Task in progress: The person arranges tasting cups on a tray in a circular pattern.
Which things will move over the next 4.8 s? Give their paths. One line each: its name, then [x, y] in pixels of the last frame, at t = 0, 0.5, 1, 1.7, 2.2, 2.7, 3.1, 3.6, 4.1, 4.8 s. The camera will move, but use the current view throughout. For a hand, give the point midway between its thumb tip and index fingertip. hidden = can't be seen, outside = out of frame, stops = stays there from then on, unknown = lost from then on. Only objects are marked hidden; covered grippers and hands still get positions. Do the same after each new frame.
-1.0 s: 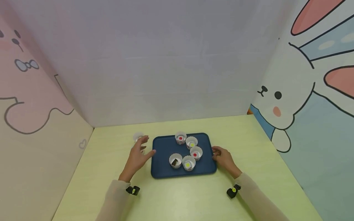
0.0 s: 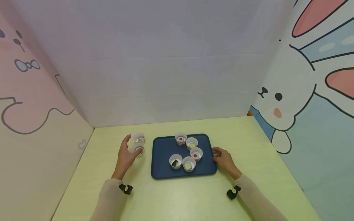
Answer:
white paper cup with pale green square sample: [139, 150] [139, 150] [138, 149] [138, 150] [138, 150] [137, 151] [138, 151] [143, 148] [152, 147] [162, 148]
left hand: [135, 141] [135, 144] [138, 146] [138, 149] [137, 151] [137, 152] [139, 151] [144, 148] [152, 147] [163, 148]

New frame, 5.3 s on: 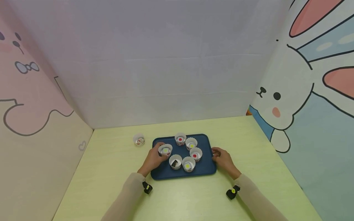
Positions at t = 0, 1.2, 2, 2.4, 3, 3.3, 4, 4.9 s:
left hand: [166, 150] [167, 153] [166, 153] [167, 153] [158, 148] [153, 143] [145, 134] [134, 131]

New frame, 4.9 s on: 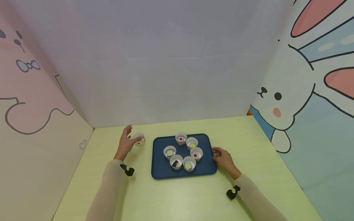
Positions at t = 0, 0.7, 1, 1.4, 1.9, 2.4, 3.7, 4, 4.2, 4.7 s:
white paper cup with pale pink sample: [139, 139] [139, 139] [139, 139] [139, 138] [139, 139] [139, 139] [146, 130] [152, 129] [157, 129] [167, 133]

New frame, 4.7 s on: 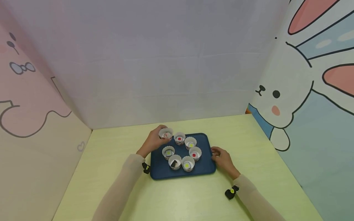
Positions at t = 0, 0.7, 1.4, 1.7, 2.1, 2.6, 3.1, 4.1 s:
white paper cup with pale pink sample: [165, 134] [170, 138] [169, 138] [169, 138] [171, 139] [171, 141] stops
left hand: [168, 134] [172, 138] [171, 138] [171, 138] [172, 140] stops

